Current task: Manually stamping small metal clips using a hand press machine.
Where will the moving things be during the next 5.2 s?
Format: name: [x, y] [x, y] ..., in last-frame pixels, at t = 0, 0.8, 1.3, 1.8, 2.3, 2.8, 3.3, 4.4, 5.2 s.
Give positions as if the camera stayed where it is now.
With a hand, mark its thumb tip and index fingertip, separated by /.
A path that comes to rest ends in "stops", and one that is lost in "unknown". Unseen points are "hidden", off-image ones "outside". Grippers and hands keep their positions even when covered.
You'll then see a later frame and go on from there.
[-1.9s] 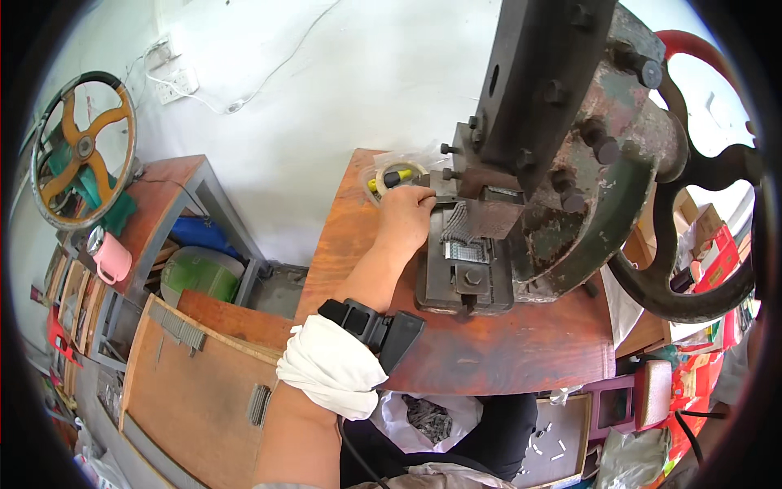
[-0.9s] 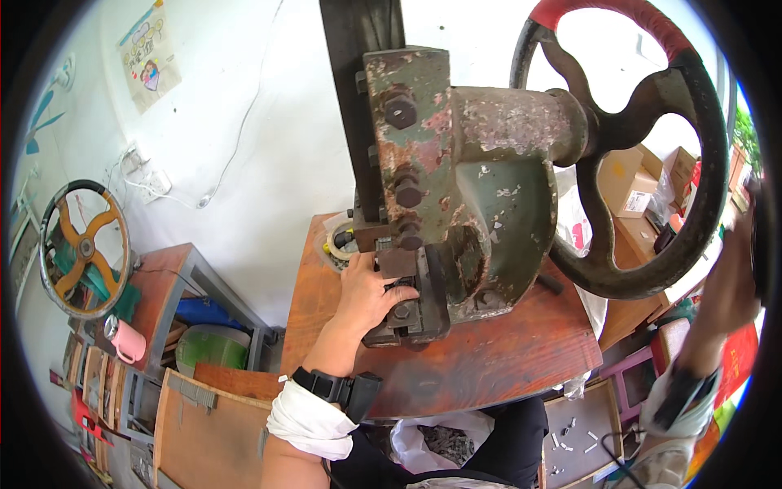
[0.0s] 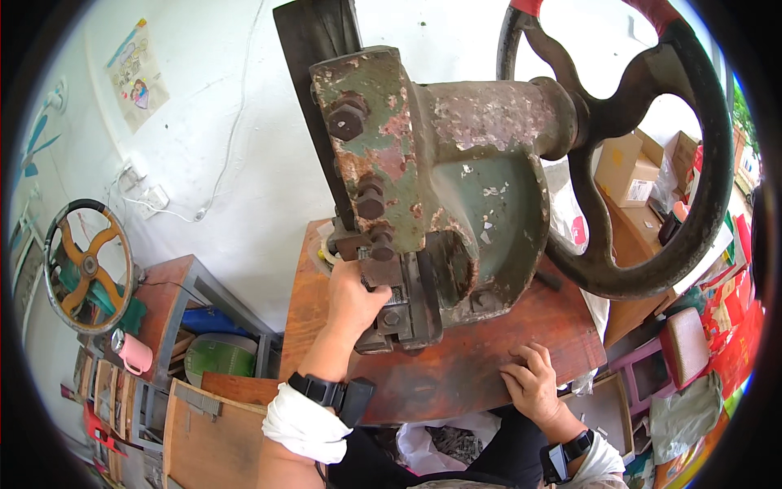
bunch of grey metal strips: [380, 289] [382, 387] [399, 389] [389, 395] [399, 399] [429, 459] hidden hidden hidden
bunch of grey metal strips: [210, 406] [210, 406] [210, 406] [210, 406] [210, 406] [210, 406] [210, 406] [209, 409] [211, 432]
left hand: [387, 286]/[380, 269] [388, 398]/[369, 380] [403, 408]/[384, 374] [364, 408]/[340, 374] [277, 453]/[259, 444] [279, 445]/[278, 440] [273, 449]/[275, 442] [215, 413]/[215, 397] [231, 440]/[226, 439]
right hand: [506, 377]/[506, 369] [488, 386]/[486, 376] [420, 418]/[403, 381] [405, 417]/[388, 377] [410, 417]/[390, 388] [443, 468]/[429, 464] [452, 453]/[433, 451] [392, 462]/[377, 455] [408, 467]/[393, 460]

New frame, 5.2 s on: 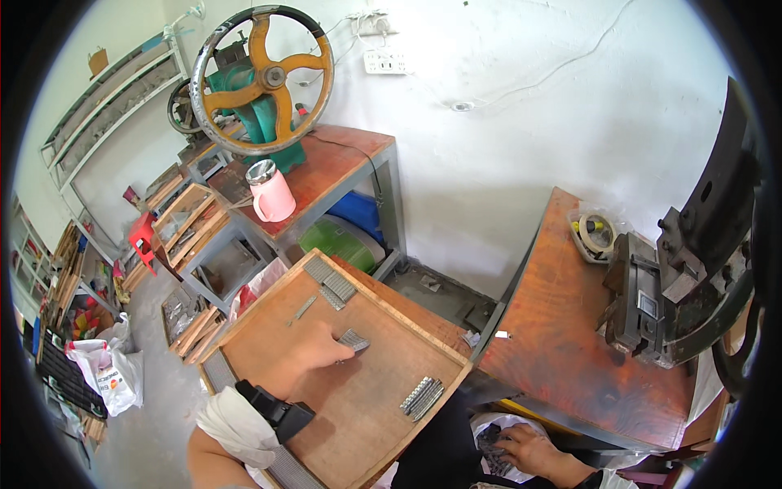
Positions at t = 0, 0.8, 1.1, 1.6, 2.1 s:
bunch of grey metal strips: [353, 341] [647, 305] stops
left hand: [350, 352]/[338, 346] [635, 296]/[617, 285] [637, 293]/[629, 281] [617, 291]/[624, 274] [614, 287]/[622, 271]
right hand: [501, 459]/[495, 447] [527, 474]/[525, 457] [551, 472]/[551, 455] [635, 317]/[652, 295] [628, 309]/[641, 285]

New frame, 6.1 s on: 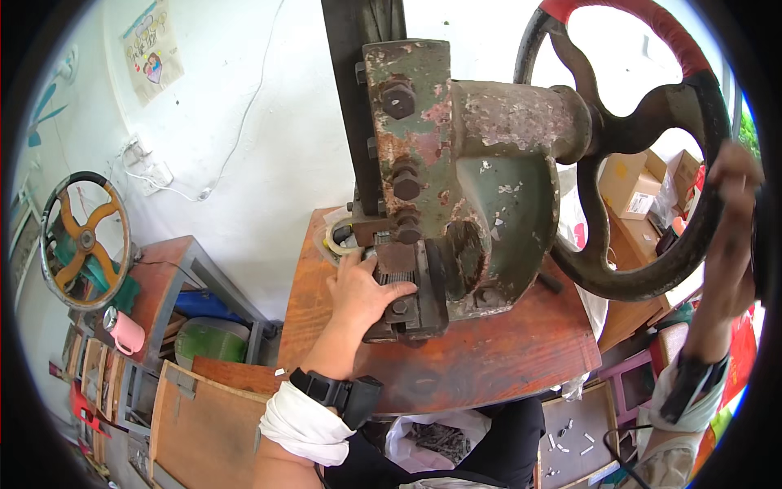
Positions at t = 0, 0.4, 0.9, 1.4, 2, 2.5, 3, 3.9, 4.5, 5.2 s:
bunch of grey metal strips: [396, 279] [395, 277] [369, 274] [412, 445] hidden hidden hidden hidden hidden hidden
bunch of grey metal strips: [186, 384] [186, 384] [186, 384] [186, 384] [186, 384] [186, 384] [190, 384] [192, 384] [197, 395] [363, 271]
left hand: [410, 289]/[377, 260] [404, 276]/[384, 259] [361, 284]/[359, 283] [416, 451]/[407, 445] [280, 446]/[266, 433] [194, 395]/[186, 379] [198, 395]/[196, 388] [199, 391]/[196, 375] [211, 406]/[204, 393] [370, 286]/[354, 288]
right hand: [706, 246]/[707, 221] [577, 346]/[584, 328] [499, 384]/[501, 374] [488, 394]/[487, 386] [364, 423]/[358, 418] [263, 426]/[255, 419] [224, 401]/[220, 392] [234, 403]/[227, 396] [241, 420]/[229, 412] [405, 434]/[395, 418]

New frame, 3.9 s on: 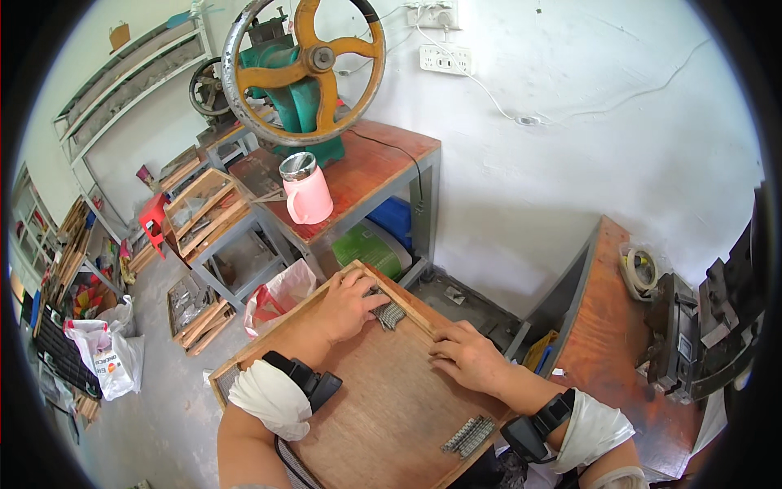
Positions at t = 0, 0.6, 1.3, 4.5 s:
bunch of grey metal strips: [387, 313] [390, 331] [674, 322] [678, 336]
left hand: [371, 316]/[387, 299] [385, 345]/[381, 324] [662, 334]/[643, 325] [658, 327]/[662, 316]
right hand: [436, 364]/[434, 353] [464, 402]/[460, 388] [607, 472]/[616, 456] unknown

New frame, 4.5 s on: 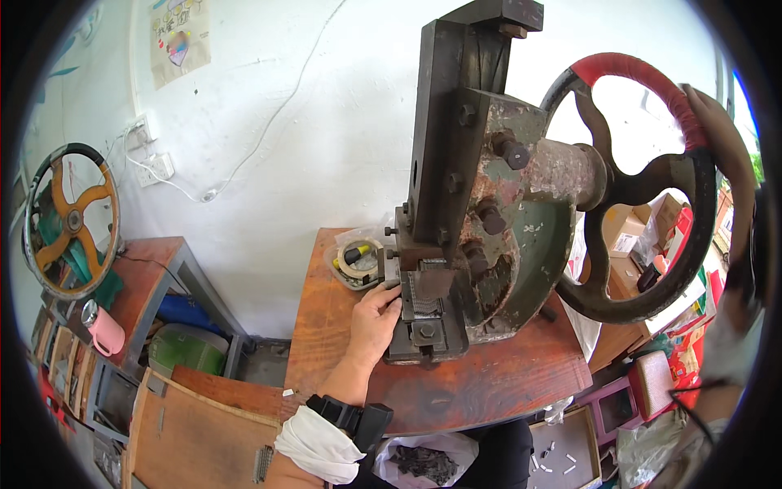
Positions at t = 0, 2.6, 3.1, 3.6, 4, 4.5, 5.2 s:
bunch of grey metal strips: [422, 297] [411, 306] [408, 304] [410, 303] [413, 304] [392, 300] [408, 399]
left hand: [397, 301]/[399, 287] [420, 311]/[394, 287] [422, 310]/[412, 295] [421, 313]/[412, 299] [418, 305]/[408, 287] [403, 308]/[390, 290] [409, 417]/[392, 379]
right hand: [680, 90]/[676, 93] [725, 239]/[719, 203] [530, 387]/[533, 376] [507, 399]/[508, 390] [497, 405]/[497, 397] [485, 405]/[484, 397] [418, 440]/[400, 410]

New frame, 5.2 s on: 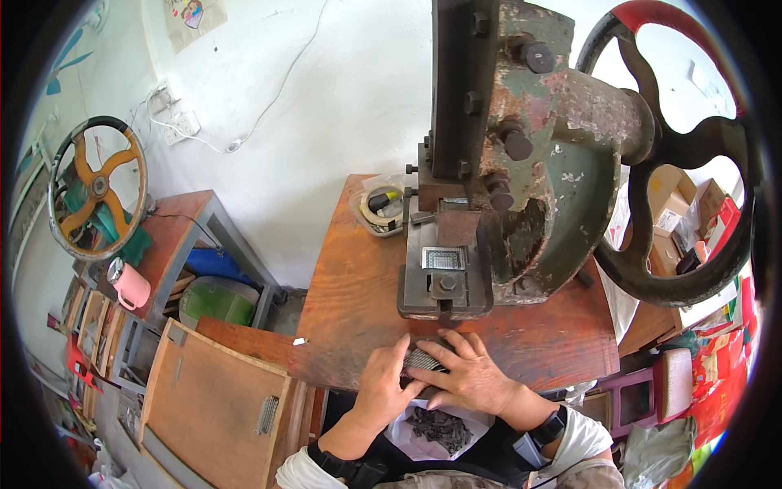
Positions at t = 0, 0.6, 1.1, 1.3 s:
left hand: [422, 379]/[407, 335] [349, 402]/[305, 353] [273, 423]/[259, 409] [278, 422]/[262, 409]
right hand: [429, 406]/[413, 370] [429, 382]/[408, 354] [427, 392]/[409, 346] [432, 391]/[418, 355]

